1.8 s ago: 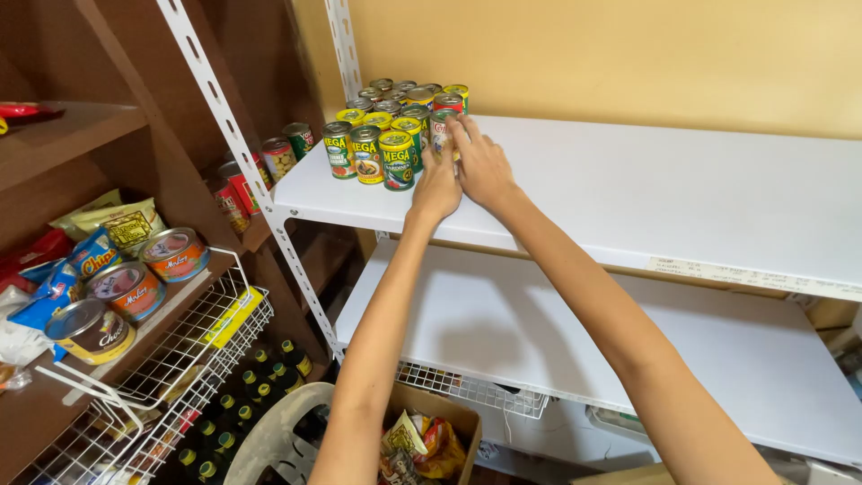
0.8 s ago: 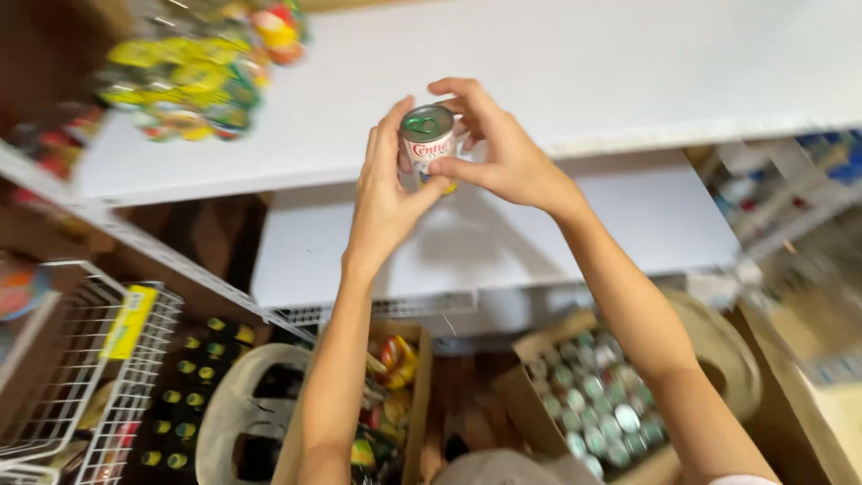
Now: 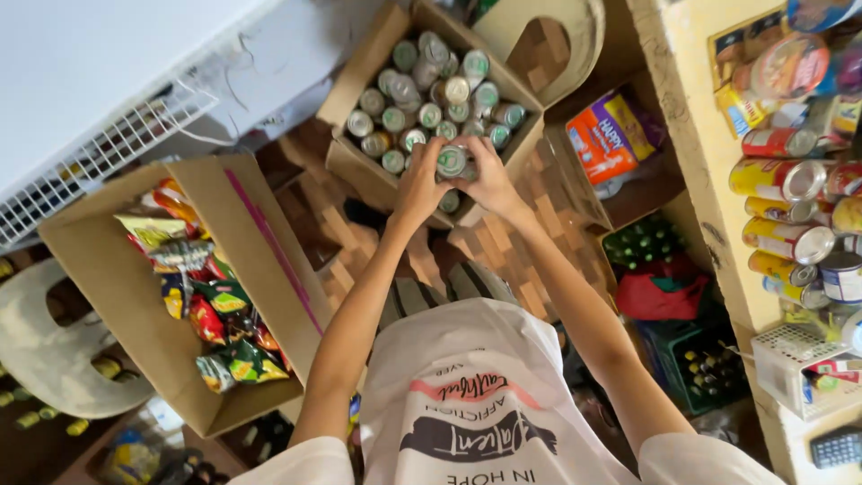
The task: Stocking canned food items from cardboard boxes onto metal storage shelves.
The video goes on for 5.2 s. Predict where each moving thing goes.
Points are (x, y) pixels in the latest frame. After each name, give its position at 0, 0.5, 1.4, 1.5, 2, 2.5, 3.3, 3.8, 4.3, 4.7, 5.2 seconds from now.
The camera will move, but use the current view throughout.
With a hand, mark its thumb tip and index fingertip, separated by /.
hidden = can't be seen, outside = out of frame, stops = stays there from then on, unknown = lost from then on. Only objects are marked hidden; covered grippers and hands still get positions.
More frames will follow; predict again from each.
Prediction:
white and red Century tuna can: (453, 162) (459, 150) (449, 123) stops
green King Cup sardine can: hidden hidden (417, 132) (428, 162) (409, 197) (276, 270) hidden hidden hidden hidden hidden
left hand: (453, 182)/(446, 139) (451, 165)/(456, 131) (420, 141)/(402, 121) (424, 161)/(411, 146) (419, 209)/(385, 174) (322, 259)/(258, 215) unknown
right hand: (447, 187)/(449, 146) (468, 165)/(466, 128) (443, 151)/(431, 119) (446, 168)/(441, 134) (429, 199)/(422, 162) (327, 263)/(297, 192) unknown

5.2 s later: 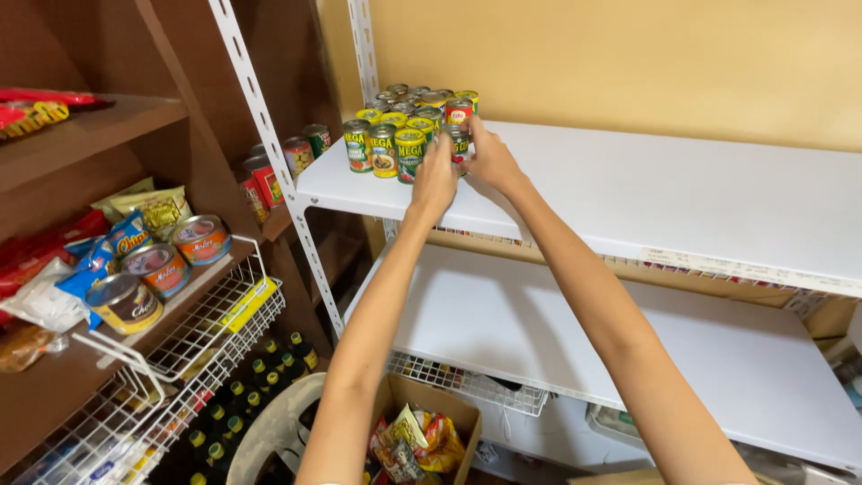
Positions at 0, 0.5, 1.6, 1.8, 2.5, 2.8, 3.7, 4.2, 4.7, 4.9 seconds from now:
green King Cup sardine can: (458, 150) (451, 137) (452, 135) (453, 134) (461, 132) stops
left hand: (448, 161)/(449, 142) (459, 169)/(457, 147) (461, 165)/(458, 143) (462, 165)/(458, 142) (463, 164)/(464, 139) (524, 178)/(523, 175) (768, 463)/(767, 459) outside outside outside
right hand: (457, 166)/(465, 129) (460, 151)/(462, 120) (472, 157)/(466, 115) (473, 158)/(467, 116) (473, 165)/(470, 134) (531, 185)/(533, 178) (784, 478)/(786, 471) outside outside outside

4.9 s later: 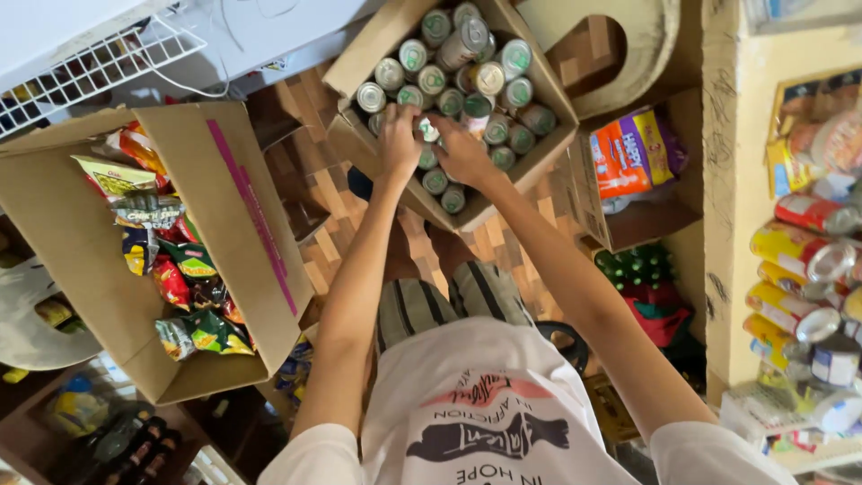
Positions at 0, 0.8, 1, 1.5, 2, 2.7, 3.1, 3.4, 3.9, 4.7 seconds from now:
yellow Argentina meat can: (379, 124) (399, 117) (397, 116) (308, 226) hidden hidden hidden hidden hidden hidden
left hand: (421, 124)/(419, 107) (399, 133)/(378, 102) (406, 127)/(374, 101) (330, 251)/(240, 148) unknown
right hand: (431, 146)/(427, 111) (416, 137)/(400, 104) (411, 150)/(403, 94) (352, 248)/(308, 178) unknown

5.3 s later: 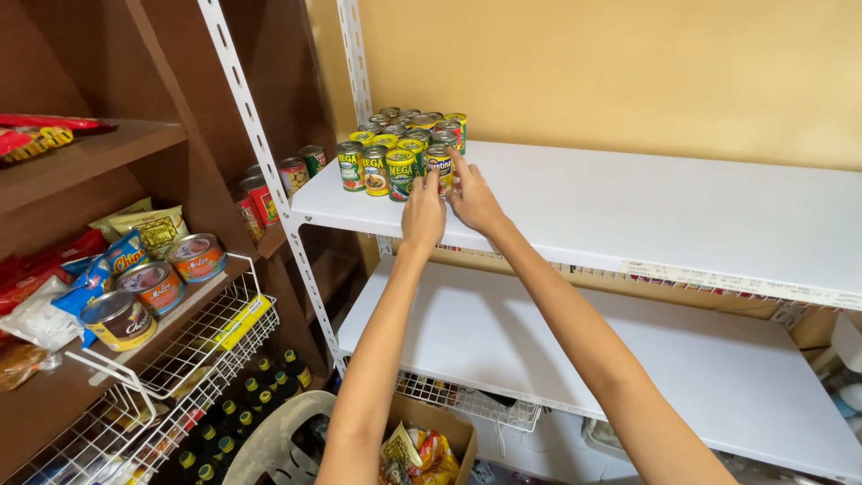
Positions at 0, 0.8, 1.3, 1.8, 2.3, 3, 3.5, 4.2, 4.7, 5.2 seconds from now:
left hand: (438, 193)/(437, 173) (487, 143)/(486, 139) (501, 156)/(493, 161) (499, 155)/(495, 157) (491, 155)/(495, 151) (413, 185)/(418, 154) (418, 184)/(421, 157) (691, 414)/(693, 406) outside outside
right hand: (448, 189)/(449, 145) (491, 153)/(494, 132) (502, 160)/(501, 158) (503, 159)/(501, 157) (492, 159)/(491, 148) (441, 207)/(441, 174) (440, 207)/(441, 177) (700, 426)/(699, 400) outside outside

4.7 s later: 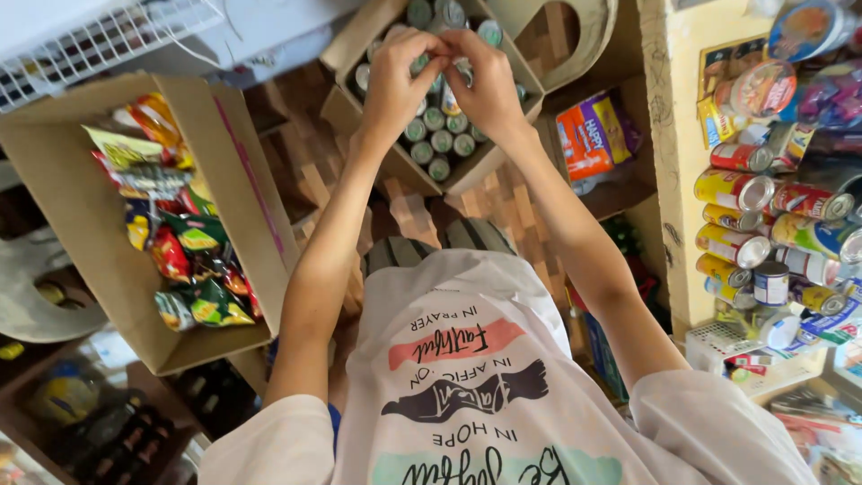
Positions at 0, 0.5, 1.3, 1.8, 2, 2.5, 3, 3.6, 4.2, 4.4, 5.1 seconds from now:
green Fresca tuna can: hidden hidden hidden hidden hidden (388, 60) (403, 100) (397, 204) (346, 276) (307, 283) hidden
left hand: (443, 59)/(443, 51) (428, 129)/(426, 126) (406, 117)/(399, 110) unknown
right hand: (449, 67)/(444, 40) (430, 135)/(424, 119) (423, 142)/(411, 110) unknown

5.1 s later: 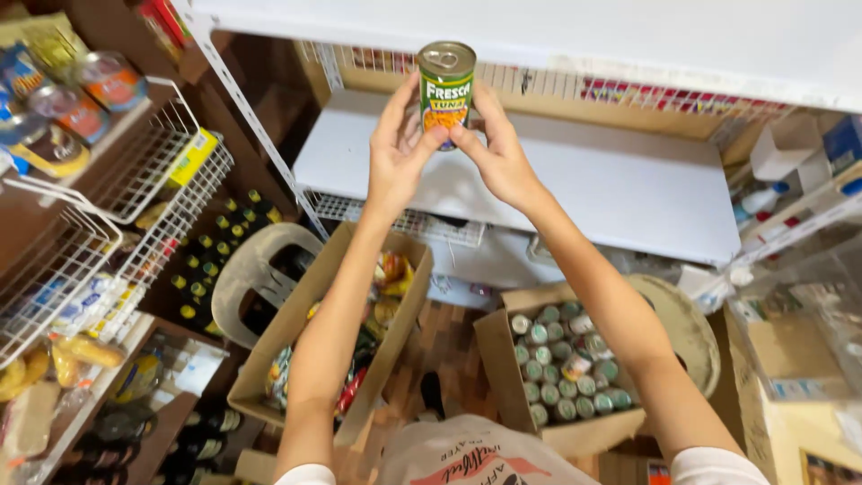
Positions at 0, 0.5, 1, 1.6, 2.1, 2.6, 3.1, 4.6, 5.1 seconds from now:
green Fresca tuna can: (446, 94) outside outside outside outside outside outside hidden hidden
left hand: (442, 130)/(415, 72) outside outside outside outside outside outside (551, 190)/(550, 183) (575, 309)/(574, 302)
right hand: (453, 128)/(461, 75) outside outside outside outside outside outside (552, 194)/(556, 182) (577, 310)/(580, 304)

